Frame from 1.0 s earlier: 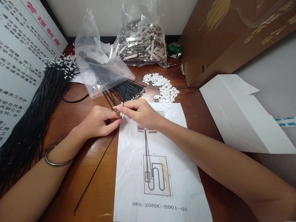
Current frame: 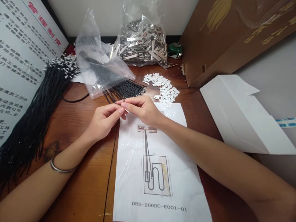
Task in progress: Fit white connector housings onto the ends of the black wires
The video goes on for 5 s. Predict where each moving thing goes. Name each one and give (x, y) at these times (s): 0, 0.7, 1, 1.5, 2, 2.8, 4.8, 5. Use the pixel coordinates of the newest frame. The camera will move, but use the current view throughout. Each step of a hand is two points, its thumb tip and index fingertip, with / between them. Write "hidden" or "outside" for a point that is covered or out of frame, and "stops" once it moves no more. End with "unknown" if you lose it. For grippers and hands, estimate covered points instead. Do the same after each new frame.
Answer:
left hand: (125, 110)/(124, 118) (126, 111)/(127, 118) (126, 111)/(127, 118) (127, 111)/(128, 118) (127, 109)/(127, 119) (128, 110)/(130, 113) stops
right hand: (120, 105)/(118, 110) (122, 104)/(121, 104) (122, 104)/(121, 104) (122, 101)/(124, 103) (122, 104)/(122, 106) (171, 56)/(173, 66) (172, 104)/(178, 101) (170, 96)/(180, 93)

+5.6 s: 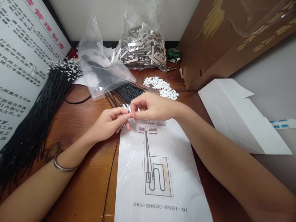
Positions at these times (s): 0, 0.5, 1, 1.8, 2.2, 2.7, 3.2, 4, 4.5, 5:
thin black wire: (111, 162) (111, 161) (110, 160) (104, 160) (105, 159) (105, 159) (105, 159) (100, 162) stops
small white connector housing: (132, 115) (127, 111) (131, 109) (128, 110) (127, 110) (128, 111) (129, 111) (131, 116) stops
left hand: (136, 115)/(132, 120) (133, 111)/(126, 118) (131, 109)/(128, 117) (131, 110)/(127, 117) (132, 110)/(128, 118) (132, 110)/(127, 119) (130, 111)/(127, 118) (135, 115)/(128, 124) (134, 116)/(126, 125) (131, 116)/(126, 124)
right hand: (133, 118)/(137, 119) (127, 114)/(138, 119) (130, 109)/(138, 116) (127, 109)/(135, 118) (127, 110)/(135, 118) (128, 111)/(135, 119) (129, 109)/(135, 117) (130, 115)/(137, 122) stops

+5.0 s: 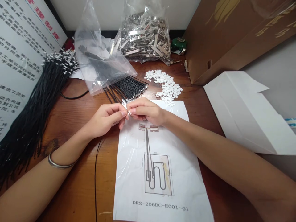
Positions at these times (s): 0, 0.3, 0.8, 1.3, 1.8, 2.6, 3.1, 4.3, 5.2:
left hand: (130, 112)/(124, 121) (130, 113)/(124, 121) (128, 115)/(124, 121) (128, 114)/(124, 120) (127, 110)/(122, 114) (126, 108)/(123, 116) stops

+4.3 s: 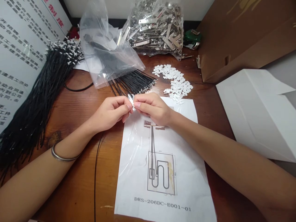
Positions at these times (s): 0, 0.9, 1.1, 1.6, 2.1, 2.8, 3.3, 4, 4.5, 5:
left hand: (132, 107)/(129, 113) (134, 106)/(130, 112) (135, 106)/(131, 112) (138, 106)/(130, 113) (140, 106)/(130, 113) (134, 107)/(129, 113) (136, 105)/(130, 112) (135, 107)/(130, 114) (136, 107)/(129, 114) (138, 106)/(130, 114)

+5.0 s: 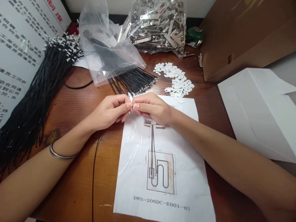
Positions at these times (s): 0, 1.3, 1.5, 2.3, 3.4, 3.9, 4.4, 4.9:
thin black wire: (95, 157) (96, 156) (95, 156) (99, 156) (110, 135) (127, 98) (137, 83) (106, 89)
small white connector housing: (133, 107) (134, 106) (134, 107) (134, 100) (138, 91) (179, 62) hidden hidden
left hand: (138, 105)/(130, 113) (138, 104)/(130, 113) (137, 105)/(131, 114) (139, 102)/(130, 110) (138, 103)/(132, 111) (138, 100)/(131, 116) (125, 96)/(137, 96) (117, 76)/(120, 101)
right hand: (133, 107)/(143, 115) (134, 105)/(141, 114) (134, 107)/(142, 115) (132, 101)/(136, 108) (136, 91)/(143, 102) (133, 91)/(132, 93) (146, 69)/(144, 82) (132, 86)/(134, 91)

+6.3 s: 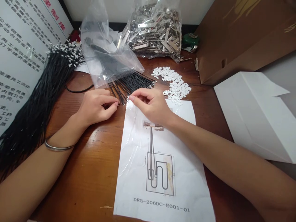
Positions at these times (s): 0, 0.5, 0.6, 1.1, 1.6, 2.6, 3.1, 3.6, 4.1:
left hand: (118, 104)/(119, 108) (118, 103)/(118, 106) (118, 104)/(119, 106) (118, 102)/(119, 106) (118, 100)/(121, 103) (116, 98)/(119, 94) (120, 101)/(123, 95) stops
right hand: (128, 97)/(129, 103) (127, 106)/(125, 106) (127, 106)/(125, 106) (127, 107)/(124, 105) (128, 107)/(122, 102) (130, 107)/(119, 94) (130, 106)/(120, 92) (129, 105)/(118, 97) (130, 106)/(120, 102)

